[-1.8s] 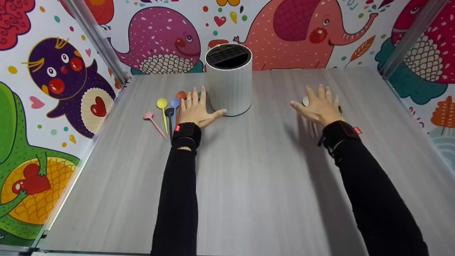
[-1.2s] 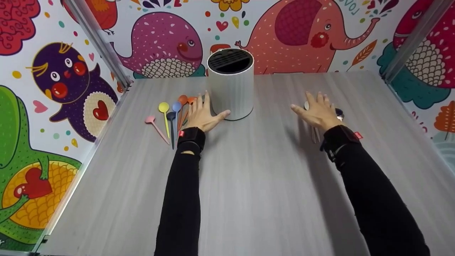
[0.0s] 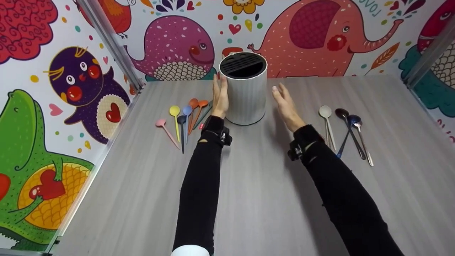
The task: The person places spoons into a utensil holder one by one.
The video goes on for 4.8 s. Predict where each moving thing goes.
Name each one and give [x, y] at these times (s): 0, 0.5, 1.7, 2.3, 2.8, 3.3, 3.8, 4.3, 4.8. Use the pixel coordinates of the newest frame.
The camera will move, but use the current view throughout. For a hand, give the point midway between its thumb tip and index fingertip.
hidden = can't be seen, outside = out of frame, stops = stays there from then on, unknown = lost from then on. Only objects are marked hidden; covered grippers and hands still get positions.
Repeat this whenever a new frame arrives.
white ribbed utensil holder with black top: [245, 89] [244, 90] [272, 121] [274, 136] stops
shiny blue metal spoon: [347, 136] [347, 136] [347, 136] [347, 136] [347, 136] [347, 136] [347, 136] [345, 140] [357, 148]
left hand: [219, 80] [221, 87] [241, 106] [242, 121] [249, 109] [251, 114] stops
right hand: [278, 89] [267, 93] [302, 106] [304, 122] [304, 120] [335, 96] [355, 108] [346, 123] [349, 126]

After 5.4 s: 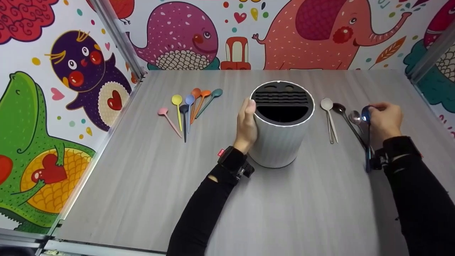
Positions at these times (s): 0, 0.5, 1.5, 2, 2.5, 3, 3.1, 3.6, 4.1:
shiny blue metal spoon: [368, 135] [372, 128] [367, 126] [366, 126] [368, 126] [366, 125] [363, 126] [353, 110] [354, 87]
right hand: [368, 110] [370, 101] [373, 97] [371, 99] [373, 101] [371, 103] [371, 103] [371, 83] [377, 57]

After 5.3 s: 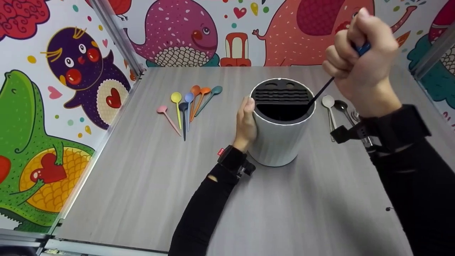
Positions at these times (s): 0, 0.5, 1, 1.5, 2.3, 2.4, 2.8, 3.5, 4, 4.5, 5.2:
shiny blue metal spoon: [338, 73] [321, 89] [319, 93] [316, 94] [313, 92] [313, 92] [314, 95] [314, 97] [316, 98] stops
right hand: [364, 38] [332, 62] [317, 78] [309, 87] [305, 80] [305, 80] [311, 78] [310, 83] [326, 81] [332, 102] [357, 108]

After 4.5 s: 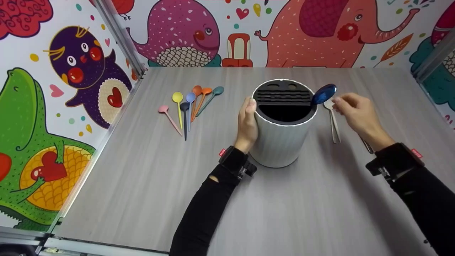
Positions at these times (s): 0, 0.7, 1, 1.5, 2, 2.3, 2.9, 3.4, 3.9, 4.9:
silver metal spoon: [366, 122] [366, 122] [366, 122] [367, 136] [365, 117] [366, 116] hidden hidden [389, 131] [396, 125]
right hand: [334, 103] [359, 110] [359, 114] [356, 121] [361, 118] [363, 113] [366, 103] [377, 98] [391, 95] [395, 96]

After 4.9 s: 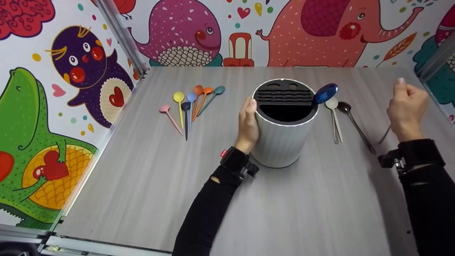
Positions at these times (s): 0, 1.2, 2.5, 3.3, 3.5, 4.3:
silver metal spoon: [390, 127] [373, 110] [354, 85] hidden hidden hidden
right hand: [398, 96] [381, 83] [403, 48] [317, 86] [309, 93] [294, 98]

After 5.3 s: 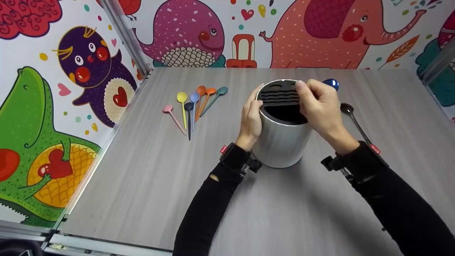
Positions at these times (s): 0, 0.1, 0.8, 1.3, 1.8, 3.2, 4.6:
right hand: [302, 98] [301, 98] [302, 93] [316, 80] [355, 56] [341, 113] [341, 113]

